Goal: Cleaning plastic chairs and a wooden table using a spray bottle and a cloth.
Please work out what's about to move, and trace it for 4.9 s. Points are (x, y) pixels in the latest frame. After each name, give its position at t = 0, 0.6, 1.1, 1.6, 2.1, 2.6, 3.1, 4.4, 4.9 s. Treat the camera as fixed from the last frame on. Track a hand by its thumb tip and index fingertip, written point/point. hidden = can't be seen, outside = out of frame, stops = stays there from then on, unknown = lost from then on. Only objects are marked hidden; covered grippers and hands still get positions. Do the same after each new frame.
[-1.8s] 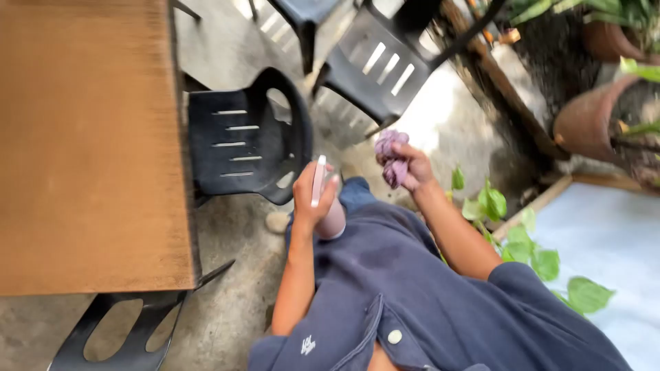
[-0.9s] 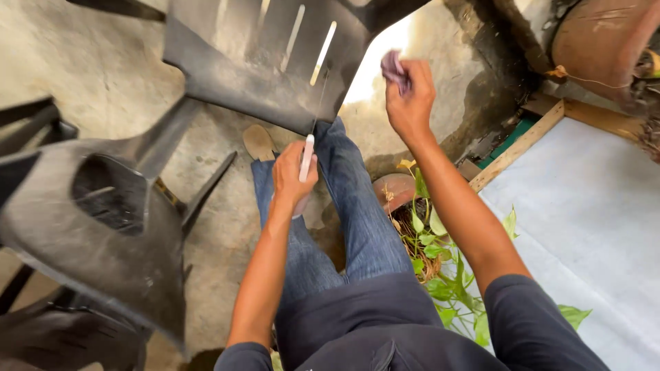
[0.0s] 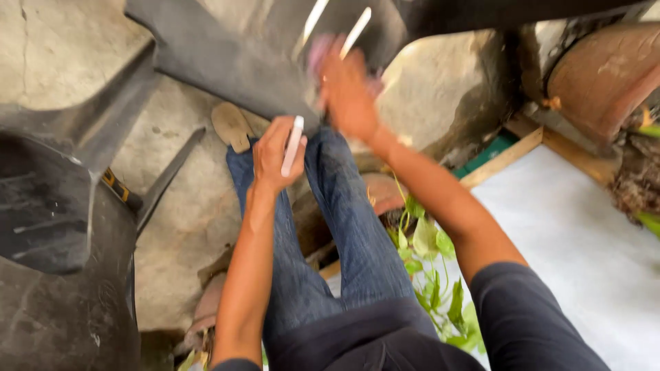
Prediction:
pink spray bottle: (292, 155) (260, 165) (241, 168) (250, 169) (253, 164) (255, 161) (246, 162) (188, 134) (155, 148)
lilac cloth: (332, 60) (288, 90) (289, 63) outside (266, 15) (358, 59) hidden (188, 21) outside
left hand: (302, 136)/(298, 121) (266, 146)/(260, 128) (246, 148)/(237, 129) (254, 153)/(249, 131) (257, 146)/(252, 126) (252, 143)/(249, 126) (249, 142)/(246, 125) (182, 110)/(170, 88) (153, 130)/(122, 87)
right hand: (341, 72)/(346, 32) (299, 122)/(289, 88) (311, 92)/(287, 63) (328, 32)/outside (292, 50)/(270, 20) (378, 82)/(358, 58) outside (222, 37)/(190, 14) outside

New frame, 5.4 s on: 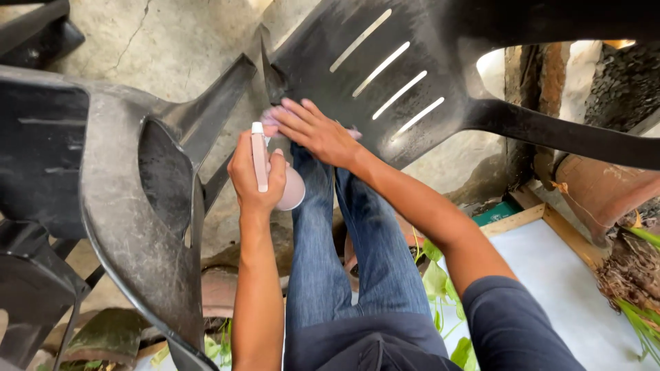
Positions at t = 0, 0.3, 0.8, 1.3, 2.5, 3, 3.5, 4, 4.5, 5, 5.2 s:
pink spray bottle: (271, 169) (278, 177) (313, 190) (342, 201) (423, 211) (398, 197) (340, 174) (417, 177) (431, 195) (450, 186) (440, 182)
lilac cloth: (280, 120) (330, 162) (364, 133) (373, 96) outside outside outside outside (420, 103) outside (517, 104)
left hand: (274, 151)/(270, 131) (281, 159)/(278, 138) (318, 173)/(319, 153) (349, 186)/(353, 167) (433, 207)/(442, 191) (406, 192)/(412, 166) (346, 169)/(354, 137) (425, 171)/(446, 143) (437, 187)/(461, 167) (458, 181)/(482, 160) (447, 179)/(472, 158)
right hand: (305, 140)/(275, 122) (355, 167)/(329, 159) (383, 153)/(365, 139) (400, 115)/(375, 98) outside outside (460, 61)/(451, 19) (655, 41)/outside (408, 129)/(404, 106) (628, 174)/(657, 166) (483, 121)/(507, 100)

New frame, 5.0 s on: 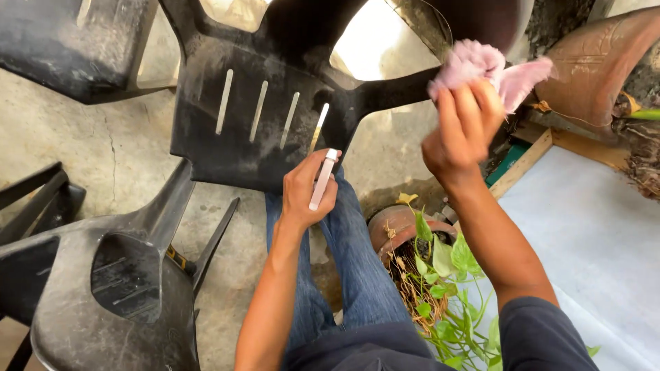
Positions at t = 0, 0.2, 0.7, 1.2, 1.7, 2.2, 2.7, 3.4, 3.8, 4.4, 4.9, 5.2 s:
pink spray bottle: (321, 183) (308, 185) (304, 193) (309, 196) (293, 206) (283, 219) (236, 227) (232, 195) (194, 206) (182, 209) (188, 206) (184, 216)
lilac cloth: (483, 74) (375, 82) (360, 118) (361, 126) (279, 66) (346, 82) (311, 122) (314, 65) outside outside (160, 151) (228, 43)
left hand: (328, 176)/(334, 151) (315, 179)/(322, 154) (315, 185)/(314, 164) (316, 187)/(314, 173) (298, 197)/(300, 179) (290, 211)/(291, 192) (240, 213)/(231, 192) (231, 174)/(217, 151) (196, 184)/(178, 162) (185, 190)/(166, 170) (191, 187)/(173, 167) (186, 196)/(169, 179)
right hand: (443, 106)/(442, 92) (361, 108)/(361, 84) (349, 149)/(349, 125) (358, 134)/(359, 129) (307, 91)/(278, 65) (344, 125)/(337, 94) (317, 132)/(313, 111) (317, 85)/(317, 55) outside outside (178, 150)/(168, 144) (240, 51)/(231, 46)

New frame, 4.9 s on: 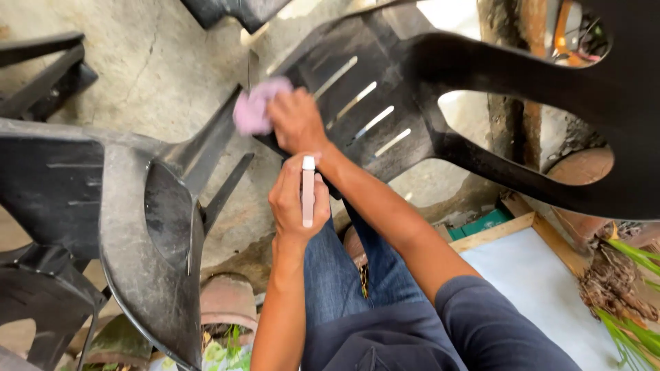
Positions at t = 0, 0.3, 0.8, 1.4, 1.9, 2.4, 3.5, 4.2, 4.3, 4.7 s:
pink spray bottle: (307, 195) (300, 202) (311, 211) (317, 219) (334, 260) outside outside outside outside outside
lilac cloth: (260, 106) (376, 37) (367, 46) (369, 30) (465, 151) (544, 55) (536, 293) (581, 243) (592, 211) (564, 166)
black plastic chair: (397, 101) (397, 101) (397, 101) (397, 101) (397, 101) (397, 101) (397, 101) (397, 101) (403, 106) (412, 68)
left hand: (312, 176)/(312, 155) (305, 182)/(304, 164) (315, 194)/(318, 174) (321, 204)/(323, 183) (341, 248)/(347, 226) (390, 355)/(400, 340) outside outside outside outside
right hand: (276, 112)/(273, 105) (380, 48)/(378, 42) (381, 56)/(377, 33) (373, 58)/(368, 37) (470, 162)/(466, 149) (516, 101)/(527, 72) (593, 301)/(574, 268) (645, 243)/outside (634, 207)/outside (609, 149)/(629, 145)

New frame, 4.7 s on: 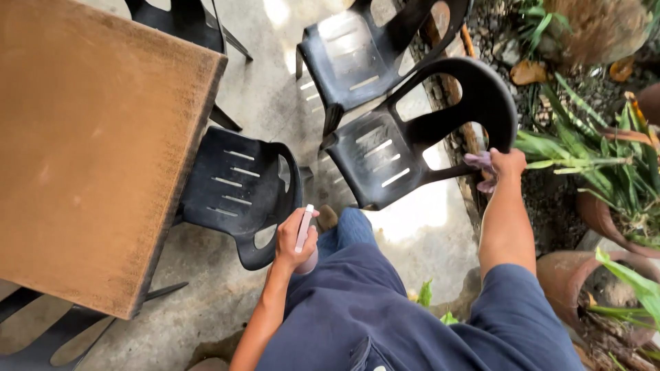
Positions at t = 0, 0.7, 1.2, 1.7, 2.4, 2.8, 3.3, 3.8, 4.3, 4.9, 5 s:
pink spray bottle: (305, 239) (319, 212) (339, 147) (343, 67) outside outside outside outside outside outside outside
lilac cloth: (484, 168) (488, 140) (444, 184) (451, 137) (408, 24) (409, 12) outside outside outside (316, 4) (311, 15)
black plastic chair: (407, 139) (412, 124) stops
left hand: (311, 226)/(314, 212) (325, 200)/(330, 186) (346, 133)/(348, 120) (356, 55)/(358, 44) outside outside outside outside outside outside outside
right hand: (495, 151)/(506, 155) (506, 129)/(509, 137) (458, 176)/(455, 176) (476, 124)/(458, 121) (432, 21)/(425, 18) (410, 13)/(417, 14) outside (400, 2)/outside outside outside/(320, 10) (311, 12)/(314, 20)

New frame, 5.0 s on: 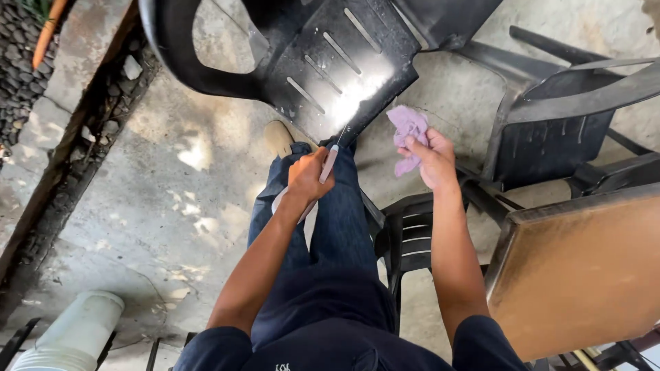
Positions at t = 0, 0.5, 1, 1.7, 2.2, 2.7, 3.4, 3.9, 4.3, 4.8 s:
pink spray bottle: (322, 175) (315, 162) (310, 164) (294, 154) (295, 150) (289, 145) (295, 121) (294, 114) (282, 128) (260, 137)
lilac cloth: (408, 136) (390, 50) (395, 60) (316, 90) (300, 94) (300, 83) (315, 83) (294, 81) (275, 77) (271, 84)
left hand: (328, 170)/(328, 158) (325, 152)/(323, 147) (320, 157)/(318, 148) (305, 147)/(305, 136) (304, 141)/(304, 131) (299, 134)/(298, 126) (302, 112)/(304, 100) (304, 103)/(302, 91) (292, 118)/(290, 107) (268, 123)/(266, 115)
right hand: (410, 138)/(408, 129) (394, 61)/(398, 38) (384, 91)/(382, 69) (320, 114)/(312, 98) (305, 126)/(297, 105) (311, 110)/(304, 89) (320, 90)/(311, 75) (297, 91)/(286, 74) (278, 92)/(263, 76) (271, 102)/(263, 87)

